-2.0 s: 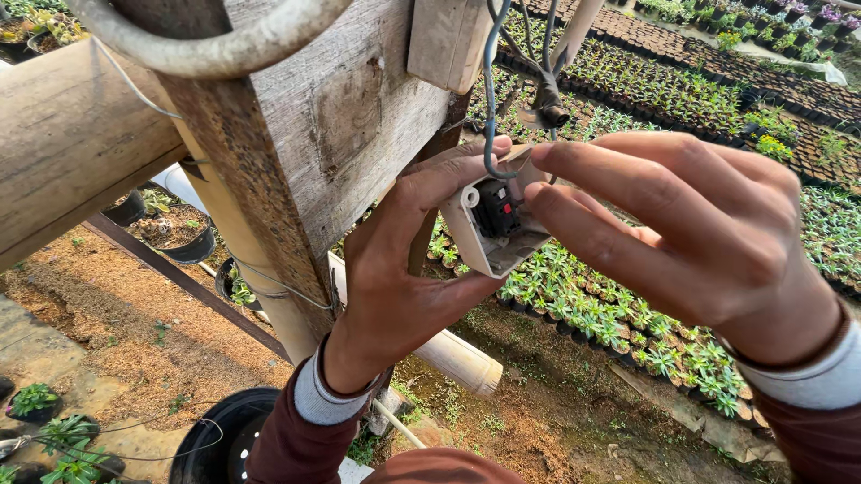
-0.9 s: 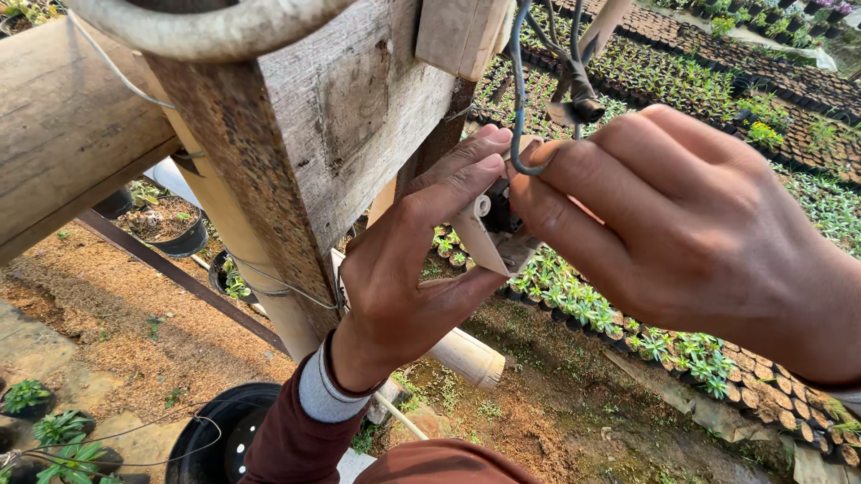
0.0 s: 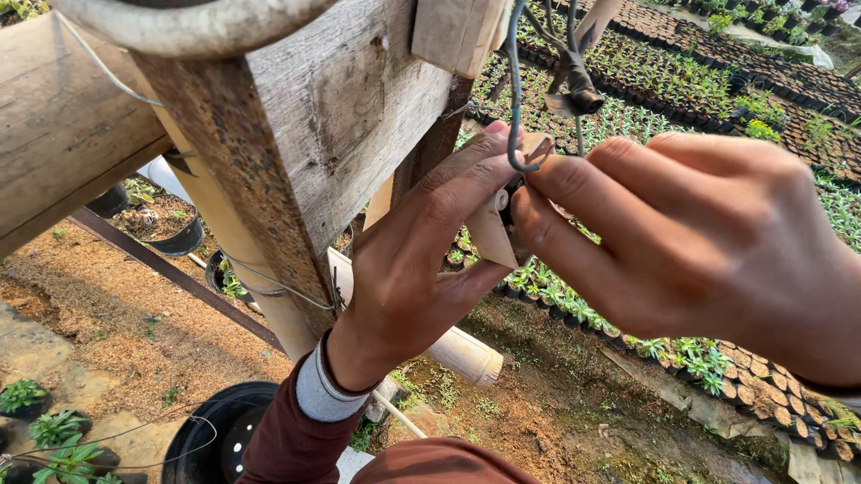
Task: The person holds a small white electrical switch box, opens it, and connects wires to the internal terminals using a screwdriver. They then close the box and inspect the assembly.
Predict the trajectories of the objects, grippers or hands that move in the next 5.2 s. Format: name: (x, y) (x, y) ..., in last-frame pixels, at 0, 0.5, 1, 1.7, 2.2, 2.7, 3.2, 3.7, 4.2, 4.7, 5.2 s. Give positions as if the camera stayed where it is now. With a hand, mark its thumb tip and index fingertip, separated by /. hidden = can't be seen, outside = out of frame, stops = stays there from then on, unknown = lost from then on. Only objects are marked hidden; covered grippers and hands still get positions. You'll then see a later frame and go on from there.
small white electrical switch box: (500, 218) (499, 233) (509, 230) (518, 223) (518, 221) (496, 215) (507, 220) (514, 221) (510, 219) (513, 224) (516, 239)
left hand: (528, 235)/(509, 157) (523, 243)/(504, 171) (536, 256)/(515, 170) (548, 263)/(510, 166) (539, 262)/(505, 161) (528, 249)/(482, 153) (536, 260)/(499, 161) (535, 258)/(514, 161) (530, 251)/(521, 160) (530, 252)/(517, 162) (541, 256)/(523, 176)
right hand: (557, 204)/(548, 197) (562, 229)/(540, 213) (567, 223)/(552, 201) (614, 239)/(567, 194) (621, 245)/(551, 184) (567, 226)/(533, 182) (568, 234)/(541, 190) (573, 233)/(553, 203) (546, 229)/(551, 197) (553, 238)/(544, 203) (562, 243)/(548, 213)

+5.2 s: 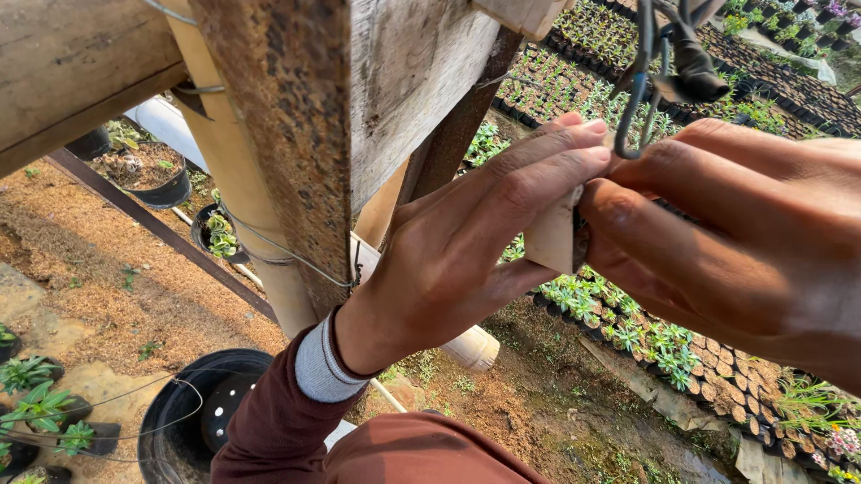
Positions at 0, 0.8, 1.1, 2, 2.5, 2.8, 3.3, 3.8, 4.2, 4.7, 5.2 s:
small white electrical switch box: (557, 231) (557, 226) (571, 218) (558, 217) (574, 211) (587, 213) (632, 200) (714, 155) (724, 160) (661, 255) (609, 331)
left hand: (575, 251)/(584, 162) (579, 251)/(588, 157) (586, 247)/(585, 152) (580, 253)/(573, 150) (586, 281)/(550, 172) (594, 288)/(562, 174) (645, 271)/(616, 174) (665, 223)/(766, 139) (683, 199)/(800, 124) (623, 277)/(674, 237) (578, 374)/(616, 321)
right hand: (603, 239)/(596, 206) (598, 230)/(601, 206) (626, 217)/(612, 190) (628, 218)/(598, 171) (637, 209)/(638, 184) (685, 229)/(702, 190) (600, 265)/(664, 153) (627, 207)/(779, 136) (621, 198)/(783, 146) (606, 287)/(704, 221) (576, 372)/(624, 301)

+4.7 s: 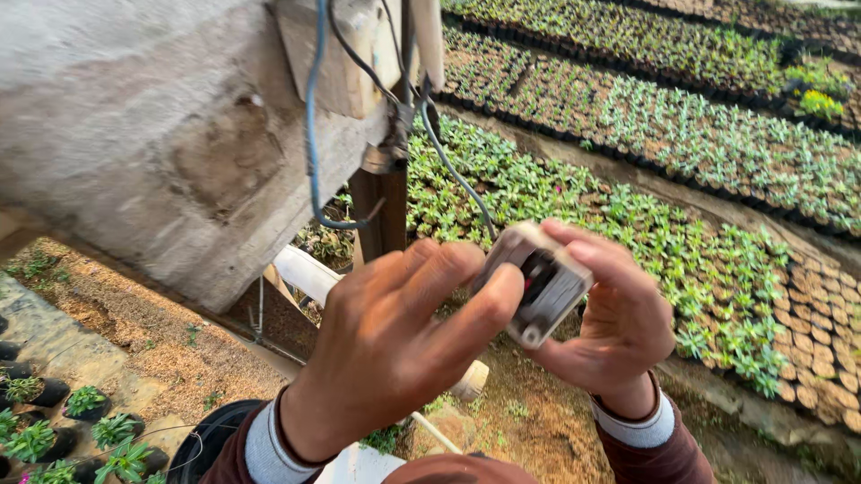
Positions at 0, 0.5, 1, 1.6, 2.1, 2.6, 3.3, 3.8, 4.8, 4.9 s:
small white electrical switch box: (535, 284) (528, 359) (491, 364) (471, 373) (476, 394) (475, 380) (468, 418) (470, 415) (462, 412) (462, 412)
left hand: (490, 311)/(507, 272) (486, 408)/(504, 352) (457, 409)/(471, 360) (442, 391)/(445, 358) (469, 440)/(463, 329) (453, 431)/(472, 341) (441, 473)/(471, 373) (446, 464)/(470, 371) (448, 457)/(459, 365) (449, 459)/(460, 366)
right hand: (514, 316)/(586, 241) (517, 401)/(555, 324) (488, 400)/(515, 336) (463, 402)/(480, 336) (478, 424)/(502, 344) (506, 389)/(513, 371) (486, 422)/(492, 406) (486, 424)/(493, 406) (473, 457)/(484, 409) (474, 457)/(483, 407)

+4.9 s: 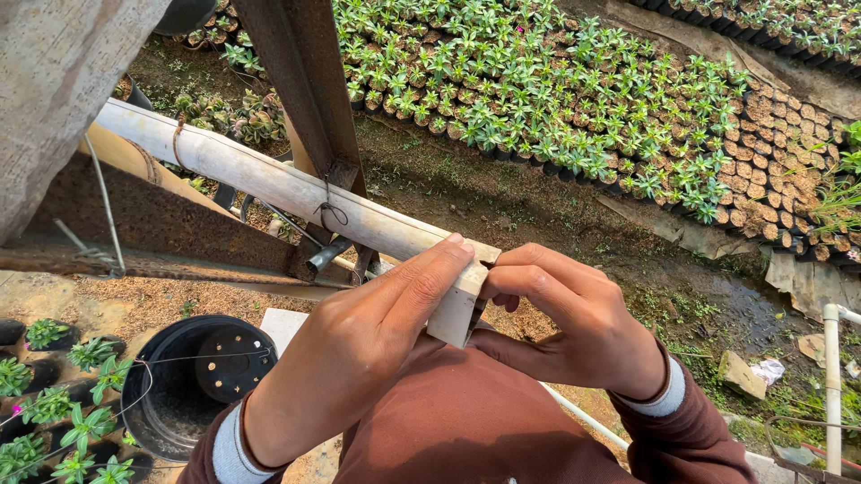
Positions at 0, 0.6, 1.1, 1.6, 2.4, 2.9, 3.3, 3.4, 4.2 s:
small white electrical switch box: (461, 293) (451, 304) (449, 308) (455, 306) (456, 308) (446, 306) (446, 310) (447, 311) (482, 329)
left hand: (453, 344)/(455, 243) (448, 349)/(445, 253) (441, 355)/(441, 257) (445, 356)/(447, 257) (443, 355)/(451, 260) (442, 348)/(435, 255) (433, 349)/(441, 266) (436, 352)/(444, 267) (483, 351)/(486, 292)
right hand: (478, 334)/(485, 283) (478, 306)/(479, 280) (477, 313)/(469, 291) (480, 317)/(473, 290) (484, 306)/(483, 287) (482, 300)/(480, 286) (481, 305)/(477, 298) (482, 302)/(478, 298) (497, 332)/(484, 268)

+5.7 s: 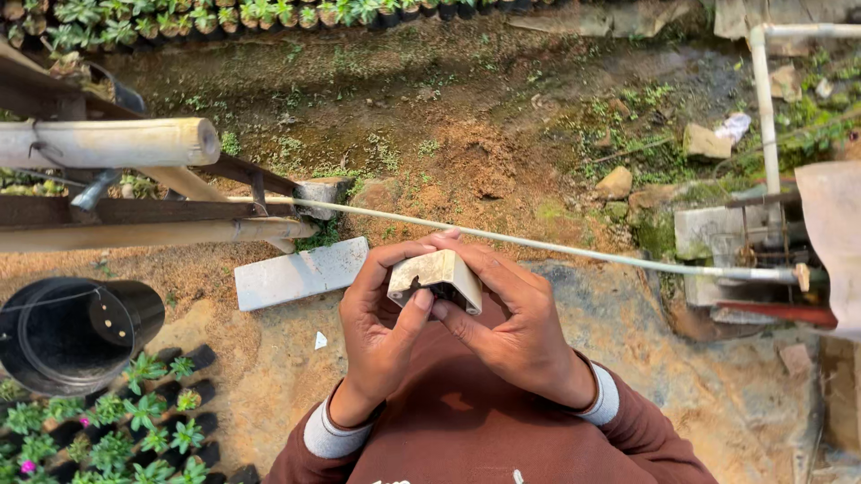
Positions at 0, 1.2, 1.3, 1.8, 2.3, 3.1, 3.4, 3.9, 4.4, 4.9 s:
small white electrical switch box: (435, 281) (435, 299) (436, 300) (445, 292) (447, 296) (440, 304) (441, 307) (421, 301) (440, 301) (437, 320)
left hand: (426, 291)/(426, 250) (428, 312)/(434, 262) (429, 314)/(434, 264) (434, 305)/(440, 256) (436, 311)/(439, 262) (432, 316)/(435, 273) (435, 319)/(434, 274) (437, 312)/(421, 268) (450, 333)/(432, 245) (436, 353)/(440, 273)
right hand: (433, 309)/(438, 241) (438, 325)/(443, 270) (439, 327)/(443, 272) (448, 322)/(458, 262) (434, 327)/(445, 267) (432, 339)/(443, 280) (435, 337)/(449, 280) (453, 314)/(463, 301) (468, 305)/(476, 296) (453, 320)/(467, 310)

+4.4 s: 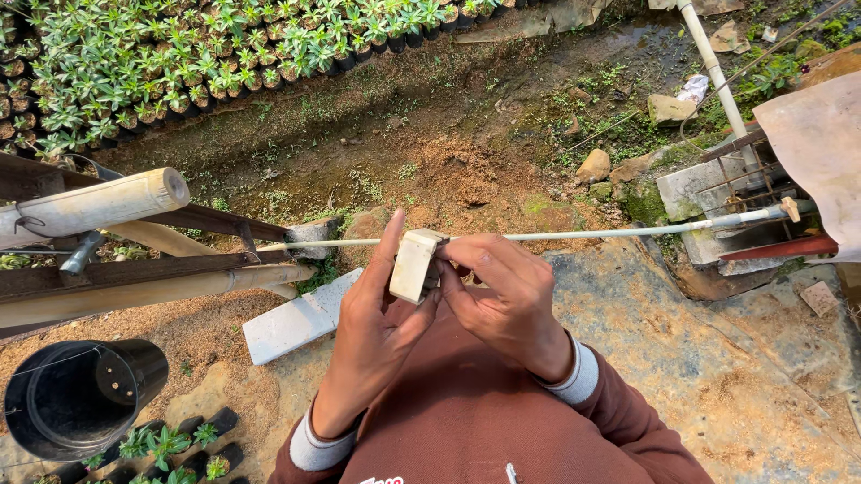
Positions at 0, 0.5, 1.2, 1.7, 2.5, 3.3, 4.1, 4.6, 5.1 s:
small white electrical switch box: (417, 265) (419, 283) (416, 289) (422, 294) (426, 310) (417, 320) (428, 326) (428, 314) (435, 323)
left hand: (437, 298)/(398, 213) (428, 319)/(412, 238) (431, 322)/(414, 249) (442, 332)/(424, 251) (445, 348)/(433, 268) (438, 361)/(435, 301) (443, 360)/(441, 309) (457, 351)/(420, 270) (454, 347)/(429, 279)
right hand: (444, 264)/(446, 249) (434, 280)/(441, 263) (446, 286)/(450, 275) (453, 297)/(448, 282) (450, 313)/(458, 298) (448, 333)/(439, 312) (458, 325)/(458, 310) (459, 315)/(455, 299) (462, 323)/(464, 304)

